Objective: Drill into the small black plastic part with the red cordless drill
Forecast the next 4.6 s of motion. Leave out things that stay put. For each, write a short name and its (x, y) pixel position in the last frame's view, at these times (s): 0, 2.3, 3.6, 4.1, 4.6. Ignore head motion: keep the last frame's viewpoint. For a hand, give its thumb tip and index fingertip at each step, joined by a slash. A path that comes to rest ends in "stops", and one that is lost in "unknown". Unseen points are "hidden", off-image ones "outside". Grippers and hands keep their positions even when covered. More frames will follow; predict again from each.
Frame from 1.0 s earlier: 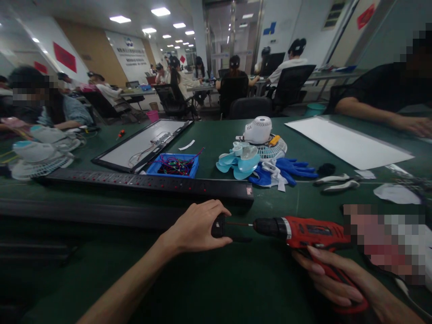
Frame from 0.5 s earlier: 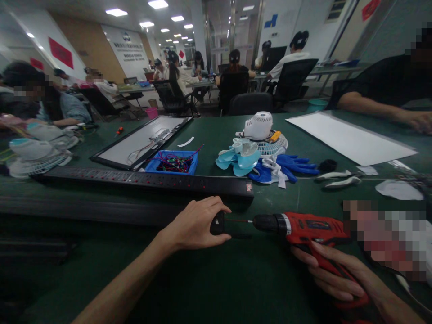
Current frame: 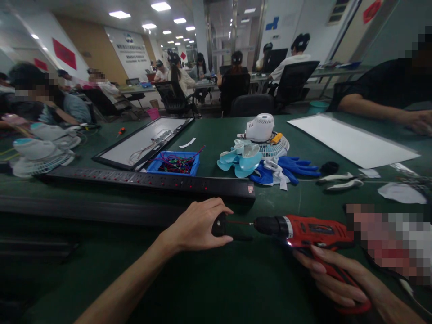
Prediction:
right hand: (310, 243)/(318, 270) (320, 231)/(312, 264) unknown

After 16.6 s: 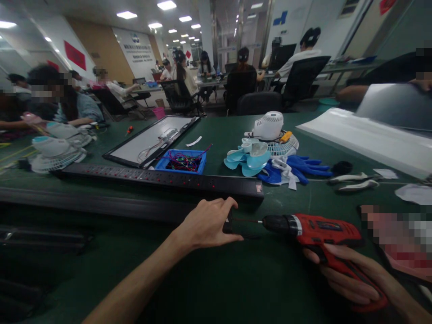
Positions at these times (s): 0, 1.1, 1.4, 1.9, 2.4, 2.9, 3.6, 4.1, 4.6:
right hand: (321, 241)/(316, 259) (324, 246)/(328, 268) (325, 244)/(321, 267) (327, 247)/(331, 271) (322, 245)/(334, 270) (324, 244)/(319, 261) (324, 245)/(335, 268) (326, 245)/(325, 267) (325, 251)/(321, 269)

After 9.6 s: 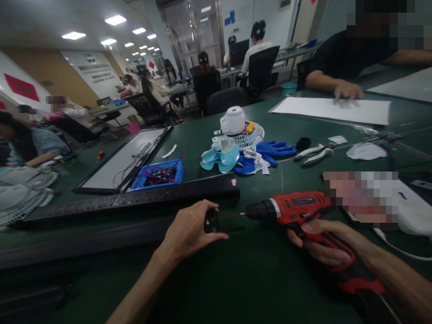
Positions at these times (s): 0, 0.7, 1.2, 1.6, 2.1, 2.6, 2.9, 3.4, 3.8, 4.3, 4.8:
right hand: (301, 225)/(299, 242) (299, 225)/(299, 242) (300, 224)/(299, 241) (299, 224)/(299, 241) (299, 224)/(299, 241) (299, 223)/(299, 240) (297, 224)/(299, 242) (296, 220)/(287, 233) (291, 216)/(300, 233) stops

